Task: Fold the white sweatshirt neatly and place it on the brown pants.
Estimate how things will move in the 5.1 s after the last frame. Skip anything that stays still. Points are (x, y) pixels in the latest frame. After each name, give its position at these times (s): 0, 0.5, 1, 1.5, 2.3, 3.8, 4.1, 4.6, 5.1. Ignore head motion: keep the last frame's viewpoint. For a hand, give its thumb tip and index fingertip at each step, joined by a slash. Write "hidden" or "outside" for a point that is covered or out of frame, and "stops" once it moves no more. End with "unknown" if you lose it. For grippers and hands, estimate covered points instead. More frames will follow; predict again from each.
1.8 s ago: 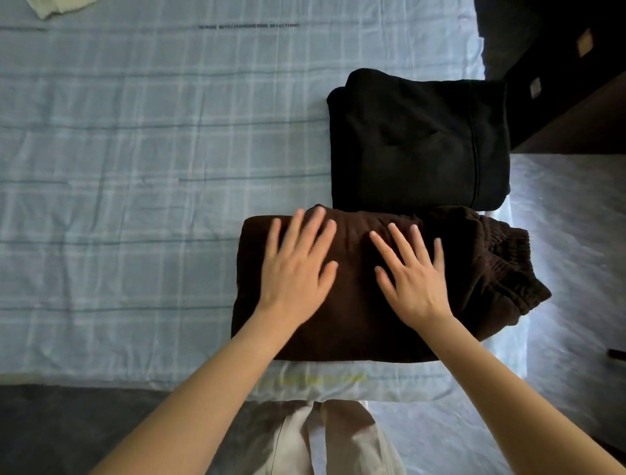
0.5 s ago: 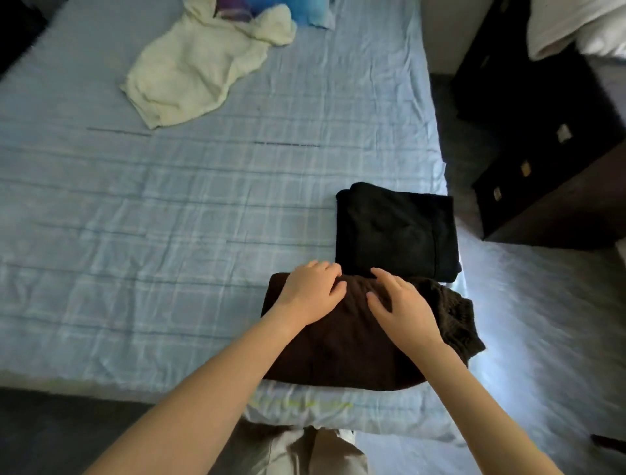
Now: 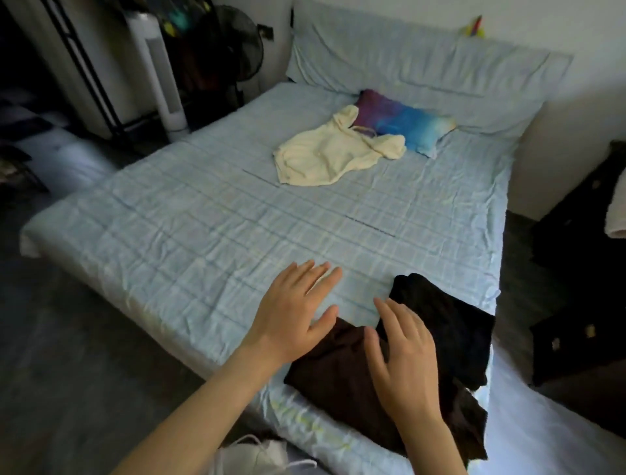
left hand: (334, 303)/(335, 271) (128, 354)/(130, 335) outside outside outside (148, 42)/(160, 49) (186, 46)/(196, 54) (229, 62)/(238, 70) (274, 89)/(283, 93)
right hand: (370, 327)/(378, 302) (186, 348)/(202, 326) outside outside outside (146, 55)/(155, 63) (184, 59)/(192, 68) (224, 68)/(230, 76) (266, 100)/(273, 101)

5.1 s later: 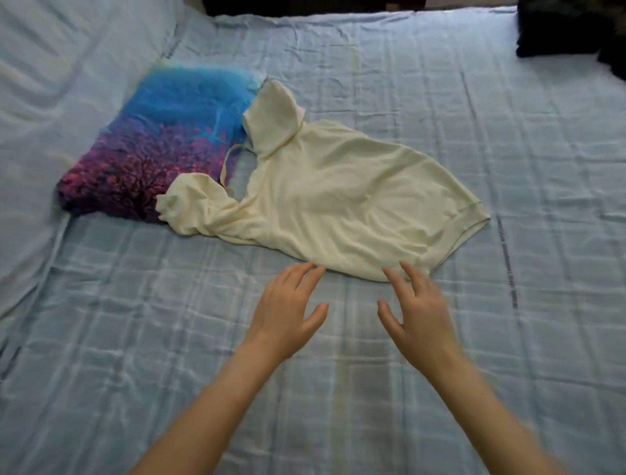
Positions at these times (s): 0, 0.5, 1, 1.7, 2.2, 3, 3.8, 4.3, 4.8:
cream white hooded sweatshirt: (342, 196) (342, 196) (346, 208) (441, 372) (420, 353) (388, 342) (333, 327) (336, 346) (344, 370)
left hand: (325, 301)/(319, 268) (316, 259)/(317, 233) (325, 260)/(325, 251) (473, 449)/(452, 433) (365, 267)/(356, 235) (317, 268)/(307, 260) (241, 350)/(237, 331) (227, 362)/(224, 359) outside
right hand: (381, 304)/(388, 270) (347, 264)/(351, 240) (376, 270)/(386, 265) (517, 453)/(504, 430) (386, 292)/(390, 266) (345, 257)/(339, 244) (250, 334)/(245, 309) (262, 364)/(257, 333) (255, 394)/(244, 367)

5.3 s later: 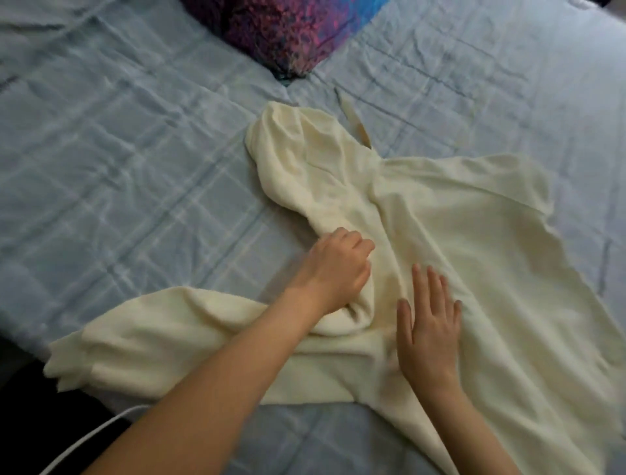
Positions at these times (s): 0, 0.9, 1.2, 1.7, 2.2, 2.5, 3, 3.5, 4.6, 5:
cream white hooded sweatshirt: (469, 304) (447, 283) (447, 294) (458, 295) (460, 322) (467, 334) (485, 334) (478, 312) (458, 304) (446, 304)
left hand: (367, 258)/(366, 247) (527, 181)/(527, 157) (480, 220)/(485, 214) (484, 225)/(465, 226) (470, 217)/(445, 210) (450, 230)/(449, 233) (506, 212)/(486, 191) (584, 151)/(571, 125) (509, 238)/(519, 222) (513, 249)/(527, 228)
right hand: (407, 301)/(417, 270) (528, 231)/(560, 206) (505, 273)/(508, 253) (482, 216)/(482, 213) (496, 264)/(500, 252) (504, 282)/(498, 276) (509, 251)/(516, 227) (599, 184)/(608, 177) (577, 236)/(587, 243) outside

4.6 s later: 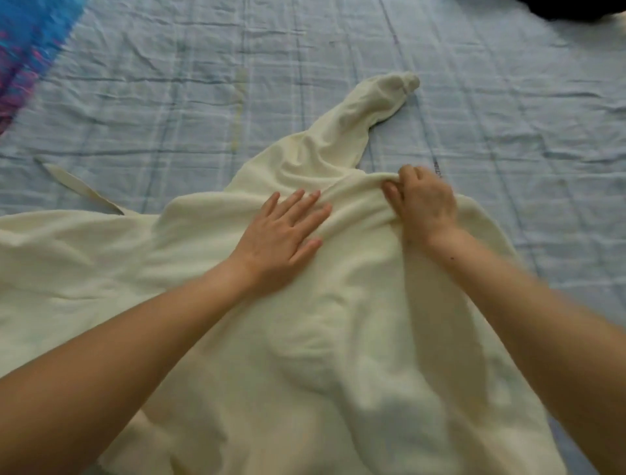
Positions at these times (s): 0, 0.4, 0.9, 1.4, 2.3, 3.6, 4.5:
cream white hooded sweatshirt: (318, 338) (306, 346) (351, 351) (349, 330) (323, 340) (306, 398) (221, 448)
left hand: (318, 236)/(326, 205) (337, 238)/(341, 203) (481, 251)/(487, 230) (481, 241)/(485, 213) (419, 376)/(425, 333) (160, 467)/(196, 403) outside
right hand: (389, 184)/(405, 183) (502, 286)/(514, 262) (502, 312)/(518, 290) (523, 258)/(527, 244) (483, 433)/(510, 379) outside/(206, 451) outside/(181, 470)

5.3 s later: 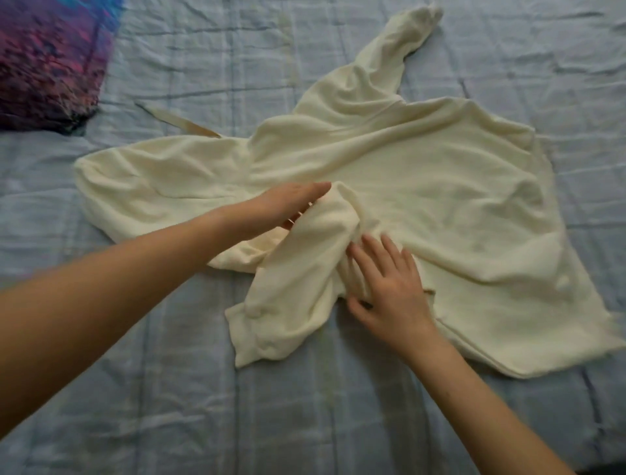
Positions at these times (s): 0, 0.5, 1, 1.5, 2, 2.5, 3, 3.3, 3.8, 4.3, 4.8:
cream white hooded sweatshirt: (386, 215) (391, 218) (394, 219) (381, 214) (384, 227) (376, 229) (373, 242) (372, 254) (362, 259) (362, 259) (349, 243)
left hand: (332, 186)/(328, 210) (335, 171)/(333, 175) (347, 173)/(342, 169) (362, 194)/(350, 190) (336, 290)/(335, 275) (344, 275)/(346, 239) (350, 238)/(341, 213) (373, 194)/(360, 168) (384, 176)/(375, 151) (348, 94)/(351, 87) (346, 62)/(346, 68)
right hand: (350, 297)/(354, 243) (447, 213)/(441, 191) (388, 240)/(374, 225) (438, 204)/(456, 179) (426, 292)/(448, 249) (412, 306)/(422, 267) (404, 260)/(406, 221) (443, 167)/(458, 162) (439, 179)/(449, 154) (419, 91)/(415, 77) (386, 51)/(393, 59)

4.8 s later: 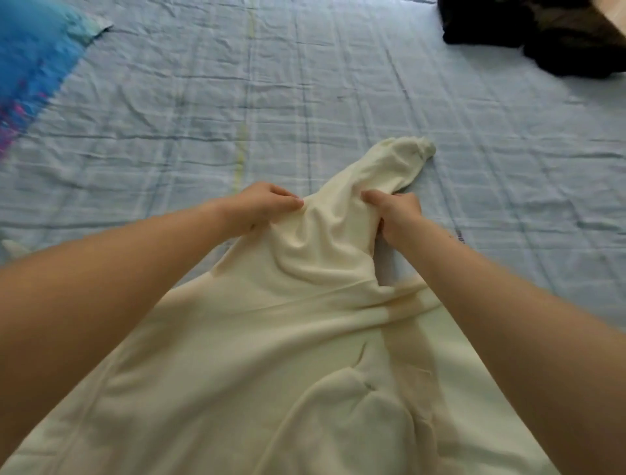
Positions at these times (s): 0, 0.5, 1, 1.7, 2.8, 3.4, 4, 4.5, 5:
cream white hooded sweatshirt: (308, 402) (312, 419) (308, 440) (308, 470) outside outside outside outside outside
left hand: (302, 203)/(304, 207) (274, 316)/(272, 314) (373, 264)/(361, 275) (365, 327)/(357, 315) outside/(371, 443) (259, 359)/(229, 355) (236, 313)/(235, 285) (315, 462)/(318, 378) (91, 433)/(107, 366)
right hand: (358, 191)/(370, 196) (411, 269)/(400, 262) (419, 368)/(419, 305) (427, 444)/(428, 368) outside (404, 408)/(398, 386) (382, 254)/(398, 236) outside/(327, 408) (227, 467)/(233, 388)

